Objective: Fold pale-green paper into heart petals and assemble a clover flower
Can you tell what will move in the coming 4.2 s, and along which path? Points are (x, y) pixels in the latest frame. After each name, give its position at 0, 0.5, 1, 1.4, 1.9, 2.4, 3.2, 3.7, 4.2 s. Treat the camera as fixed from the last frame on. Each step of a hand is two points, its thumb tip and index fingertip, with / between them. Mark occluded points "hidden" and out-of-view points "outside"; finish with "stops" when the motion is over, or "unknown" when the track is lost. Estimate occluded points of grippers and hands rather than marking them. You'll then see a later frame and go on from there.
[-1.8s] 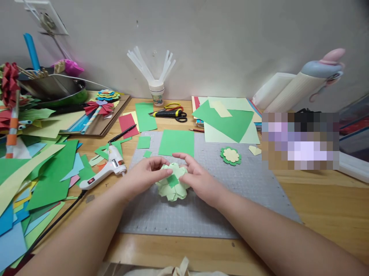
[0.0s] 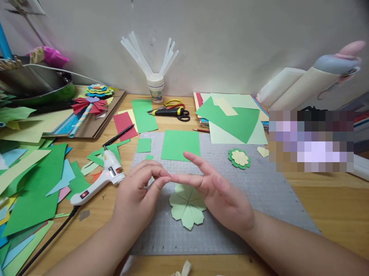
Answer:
left hand: (165, 174)/(167, 181) (165, 176)/(167, 172) (168, 174)/(169, 183) (158, 167)/(159, 175) (165, 175)/(170, 178) (160, 170)/(161, 179) (172, 171)/(172, 178) (177, 177)/(175, 186) (186, 191)/(184, 195)
right hand: (210, 173)/(184, 155) (205, 188)/(168, 174) (199, 204)/(167, 177) (204, 179)/(173, 168) (213, 166)/(181, 157) (210, 170)/(182, 157) (191, 176)/(189, 172) (193, 175)/(193, 179) (186, 190)/(185, 193)

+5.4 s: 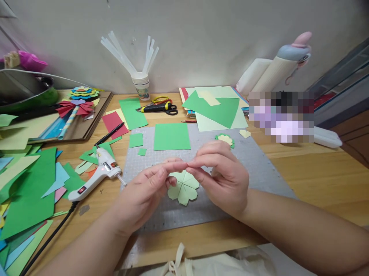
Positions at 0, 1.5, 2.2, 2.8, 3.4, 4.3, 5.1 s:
pale-green paper clover flower: (183, 186) (181, 184) (181, 183) (180, 185) (183, 189) (168, 172) (169, 176)
left hand: (167, 167)/(185, 165) (170, 201)/(180, 192) (173, 186)/(169, 175) (172, 181)/(174, 170) (181, 184)/(181, 187) (173, 170)/(175, 166) (175, 173)/(175, 177)
right hand: (191, 164)/(191, 166) (194, 197)/(181, 188) (192, 194)/(191, 170) (192, 186)/(189, 160) (190, 179)/(189, 158) (182, 170)/(189, 177) (183, 174)/(194, 183)

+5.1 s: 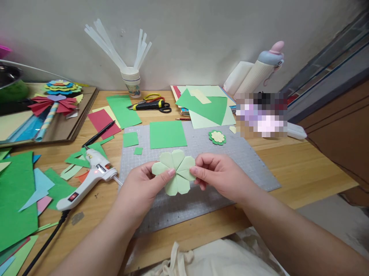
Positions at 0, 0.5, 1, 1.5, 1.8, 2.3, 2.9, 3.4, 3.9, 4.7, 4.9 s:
pale-green paper clover flower: (175, 172) (174, 170) (173, 168) (172, 168) (176, 171) (176, 172) (174, 183) (175, 183) (174, 179) (172, 176) (173, 176)
left hand: (180, 169)/(178, 173) (180, 168)/(178, 168) (179, 169)/(177, 170) (179, 169)/(177, 171) (183, 174)/(182, 169) (182, 173)/(180, 170) (181, 171)/(173, 174) (180, 170)/(171, 175) (181, 170)/(169, 171) (178, 167)/(175, 174) (177, 167)/(175, 173)
right hand: (187, 169)/(197, 177) (186, 171)/(196, 176) (187, 169)/(196, 182) (186, 168)/(196, 182) (184, 169)/(193, 173) (181, 172)/(190, 177) (181, 173)/(189, 180) (180, 172)/(188, 178) (180, 174)/(190, 181) (182, 172)/(191, 183) (181, 173)/(193, 182)

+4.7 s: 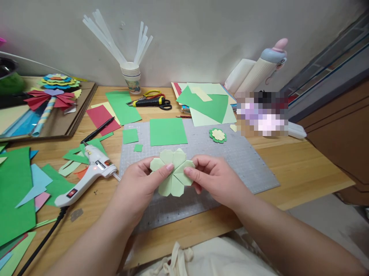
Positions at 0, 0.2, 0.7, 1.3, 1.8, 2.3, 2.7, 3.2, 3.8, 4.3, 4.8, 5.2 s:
pale-green paper clover flower: (172, 172) (173, 173) (172, 171) (173, 170) (173, 171) (169, 168) (169, 167) (170, 166) (174, 168) (191, 200) (191, 192) (186, 182)
left hand: (179, 164)/(176, 171) (178, 164)/(176, 170) (177, 161)/(175, 168) (181, 166)/(178, 163) (181, 167)/(179, 166) (175, 162)/(173, 162) (176, 163)/(176, 158) (176, 162)/(176, 166) (179, 169)/(178, 167) (178, 193)/(188, 187) (182, 184)/(186, 184) (177, 179)/(182, 178)
right hand: (183, 169)/(192, 180) (182, 169)/(194, 179) (179, 170)/(184, 179) (181, 164)/(185, 165) (180, 164)/(189, 172) (178, 175)/(185, 183) (179, 171)/(187, 180) (177, 172)/(181, 182) (180, 170)/(185, 181) (212, 186)/(199, 181) (206, 182)/(193, 188) (200, 178)/(187, 177)

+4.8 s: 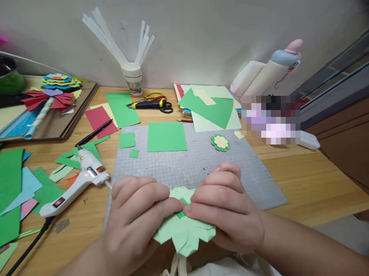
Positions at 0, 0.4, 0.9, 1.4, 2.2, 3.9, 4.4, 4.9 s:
pale-green paper clover flower: (183, 219) (180, 203) (180, 201) (177, 193) (131, 156) (136, 159) (162, 180) (168, 179)
left hand: (173, 210)/(180, 206) (169, 202)/(175, 198) (160, 197)/(176, 194) (165, 188)/(171, 188) (137, 155)/(134, 149) (142, 161)/(140, 151) (166, 178)/(176, 176) (173, 181)/(174, 179)
right hand: (202, 208)/(187, 213) (197, 198)/(181, 198) (214, 249)/(181, 191) (214, 188)/(208, 173) (176, 194)/(174, 195) (215, 200)/(216, 200) unknown

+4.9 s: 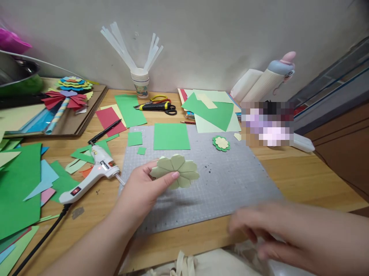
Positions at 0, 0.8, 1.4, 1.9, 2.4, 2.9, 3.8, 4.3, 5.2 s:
pale-green paper clover flower: (176, 170) (180, 183) (179, 181) (179, 179) (178, 178) (178, 181) (173, 174) (172, 177) (175, 175)
left hand: (181, 172)/(181, 171) (187, 183)/(185, 184) (185, 181)/(183, 184) (179, 179)/(177, 184) (179, 179)/(178, 184) (183, 182)/(179, 186) (176, 176)/(176, 179) (174, 180)/(180, 182) (178, 179)/(179, 181)
right hand: (248, 235)/(241, 235) (187, 167)/(193, 163) (189, 168)/(188, 171) (193, 160)/(191, 165) (186, 164)/(188, 168) (182, 170)/(185, 171) (188, 165)/(186, 168) (184, 167)/(182, 170) (191, 165)/(191, 168)

